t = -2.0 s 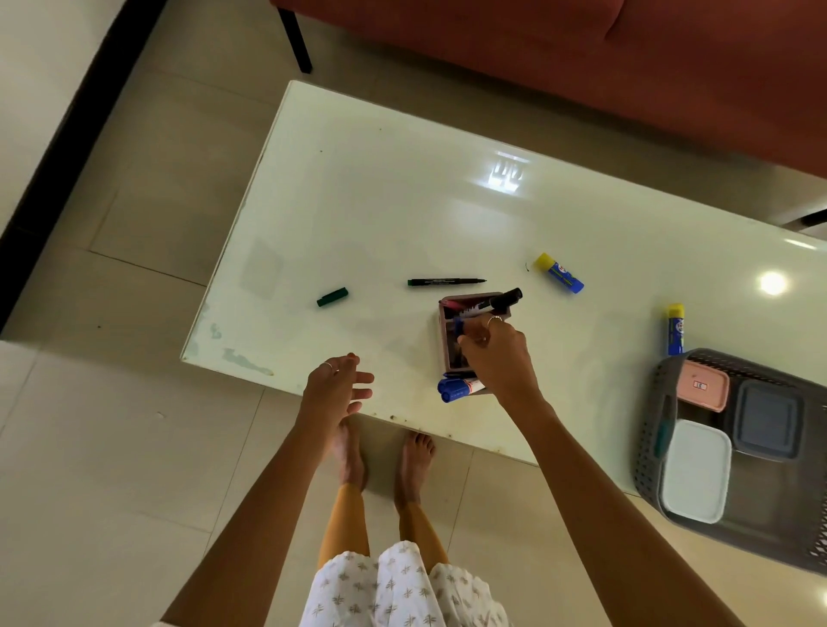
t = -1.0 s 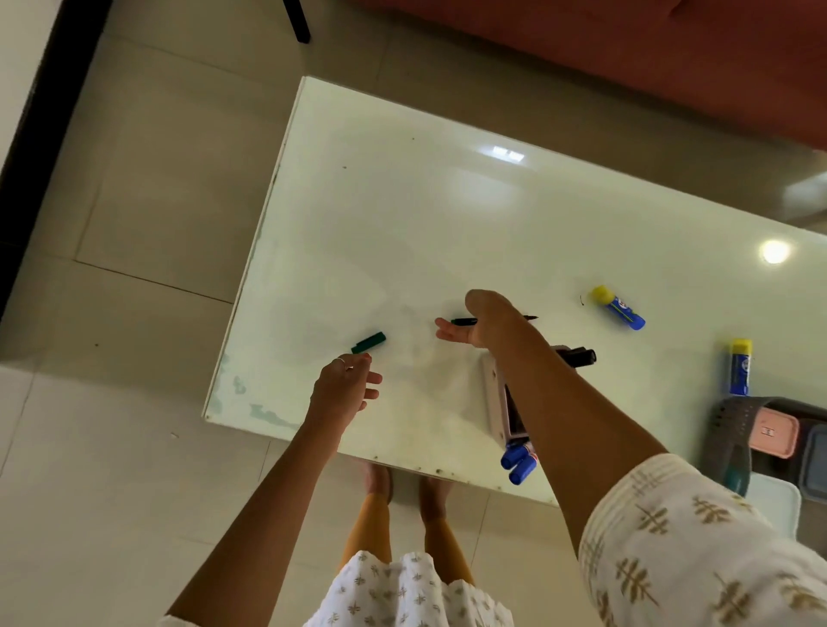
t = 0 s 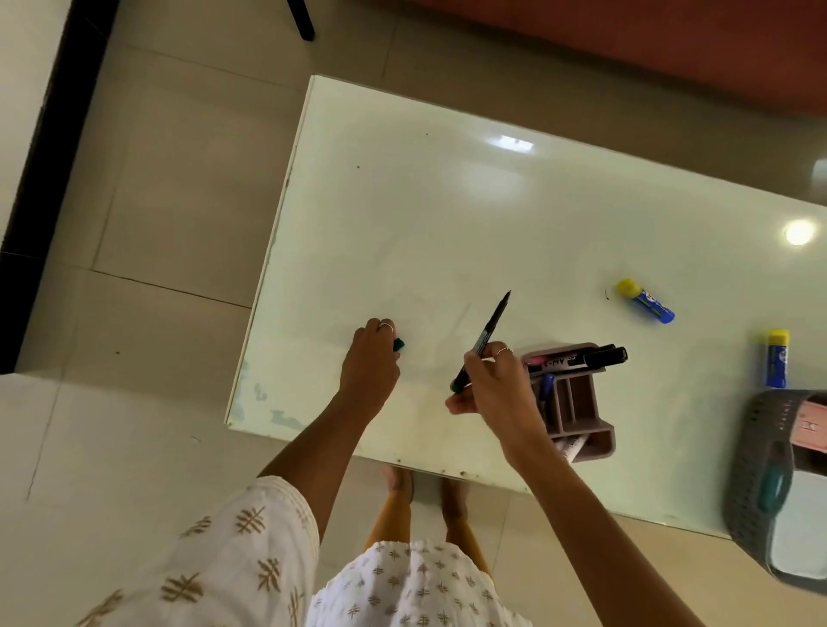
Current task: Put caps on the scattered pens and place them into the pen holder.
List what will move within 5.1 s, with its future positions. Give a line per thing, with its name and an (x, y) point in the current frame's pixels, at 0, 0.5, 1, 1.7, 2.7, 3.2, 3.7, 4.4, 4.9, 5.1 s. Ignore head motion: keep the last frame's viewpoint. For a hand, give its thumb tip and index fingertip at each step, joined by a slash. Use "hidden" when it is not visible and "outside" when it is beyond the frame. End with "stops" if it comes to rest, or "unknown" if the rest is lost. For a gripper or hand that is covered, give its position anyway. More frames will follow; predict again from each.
thin black marker pen: (482, 341) (478, 420) (527, 500) (546, 508) (544, 494) (613, 432) (562, 410) hidden hidden hidden
green pen cap: (397, 344) (424, 370) (465, 391) (517, 439) (519, 440) (627, 386) (555, 384) stops
left hand: (391, 351)/(391, 339) (422, 371)/(428, 353) (464, 395)/(468, 373) (513, 422)/(531, 425) (520, 417)/(528, 415) (496, 401)/(506, 405) (469, 409)/(480, 411) (517, 394)/(519, 394) (512, 402)/(508, 401) (535, 403)/(513, 365)
right hand: (469, 354)/(464, 360) (473, 444)/(470, 440) (529, 528)/(522, 529) (549, 529)/(533, 514) (544, 499)/(527, 483) (590, 439)/(590, 447) (562, 416)/(566, 420) (652, 401)/(640, 394) (687, 329)/(676, 285) (668, 321)/(631, 276)

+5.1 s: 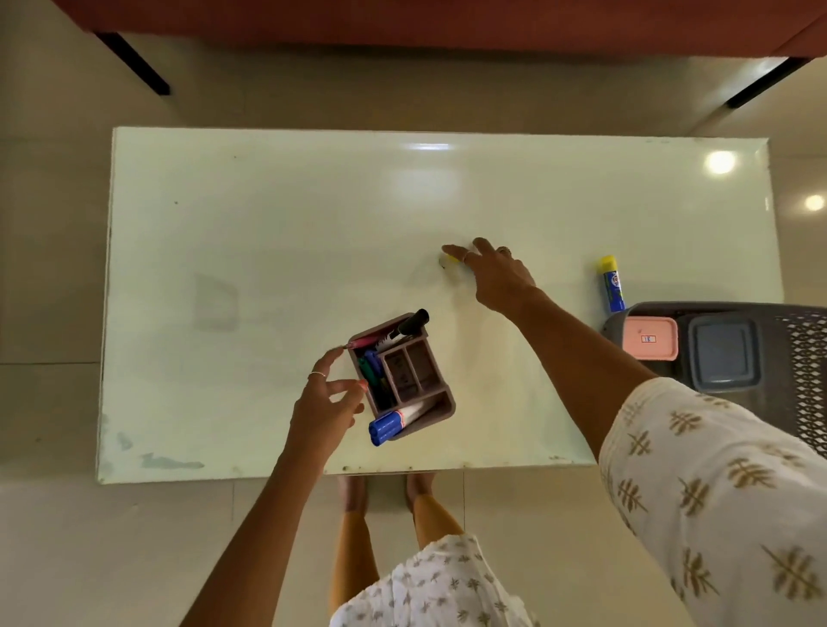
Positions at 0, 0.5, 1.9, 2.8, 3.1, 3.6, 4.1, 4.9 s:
green pen cap: (368, 371) (368, 371) (368, 371) (368, 371) (368, 371) (368, 371) (396, 345) (428, 464)
blue glue stick with yellow cap: (465, 259) (499, 335) (435, 347) (435, 347) (435, 347) (435, 347) (435, 347) (470, 465)
blue glue stick with yellow cap: (611, 284) (611, 284) (611, 284) (528, 300) (468, 341) (453, 344) (454, 347) (489, 468)
pink compartment pen holder: (402, 376) (402, 376) (402, 376) (402, 376) (402, 376) (422, 353) (422, 353) (454, 458)
left hand: (361, 381)/(343, 351) (375, 378)/(355, 325) (398, 364)/(377, 314) (398, 362)/(375, 313) (400, 363)/(376, 314) (399, 361)/(375, 316) (395, 360)/(375, 317) (423, 482)/(415, 432)
right hand: (493, 274)/(451, 240) (504, 323)/(520, 308) (543, 304)/(537, 299) (529, 299)/(539, 273) (470, 345)/(469, 331) (461, 360)/(472, 336) (463, 378)/(459, 366) (503, 527)/(486, 494)

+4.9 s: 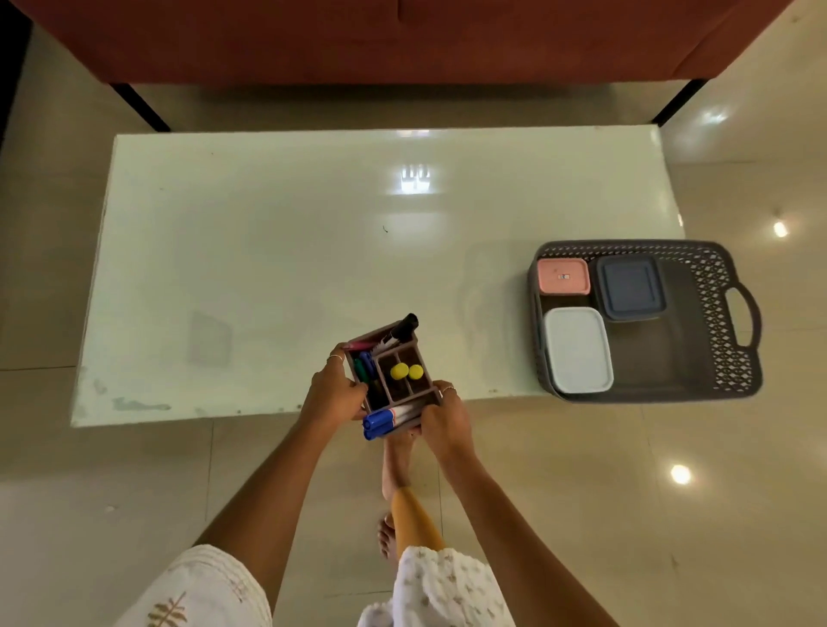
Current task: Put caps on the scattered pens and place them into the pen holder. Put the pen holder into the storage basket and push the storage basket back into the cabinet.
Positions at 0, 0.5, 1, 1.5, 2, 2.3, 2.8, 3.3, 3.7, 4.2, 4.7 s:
green pen cap: (360, 370) (512, 390) (679, 364) (672, 363) (671, 378) (672, 380) (669, 373) (654, 376) (644, 416) (508, 593) outside
blue glue stick with yellow cap: (399, 371) (556, 396) (708, 341) (681, 334) (678, 345) (679, 347) (679, 343) (651, 346) (643, 381) (505, 537) outside
blue glue stick with yellow cap: (416, 372) (575, 404) (730, 341) (668, 319) (662, 330) (662, 331) (671, 326) (648, 328) (636, 363) (489, 522) outside
pink compartment pen holder: (392, 379) (547, 404) (703, 355) (685, 344) (684, 353) (684, 355) (683, 352) (655, 356) (647, 390) (511, 547) outside
gray storage basket: (642, 321) (642, 321) (642, 321) (642, 321) (642, 321) (642, 321) (642, 321) (626, 322) (612, 353) (471, 516) outside
left hand: (358, 389)/(354, 352) (504, 411)/(494, 359) (691, 379)/(658, 339) (695, 369)/(654, 352) (688, 379)/(646, 374) (687, 383)/(647, 376) (612, 343)/(578, 340) (548, 345)/(530, 321) (514, 374)/(502, 365) (355, 590)/(350, 568) outside
right hand: (429, 422)/(415, 396) (598, 457)/(581, 422) (767, 349)/(741, 344) (726, 320)/(698, 323) (720, 326)/(694, 326) (721, 324)/(694, 324) (777, 300)/(771, 292) (728, 332)/(709, 336) (725, 359)/(705, 359) (581, 487)/(566, 481) (436, 585)/(435, 574)

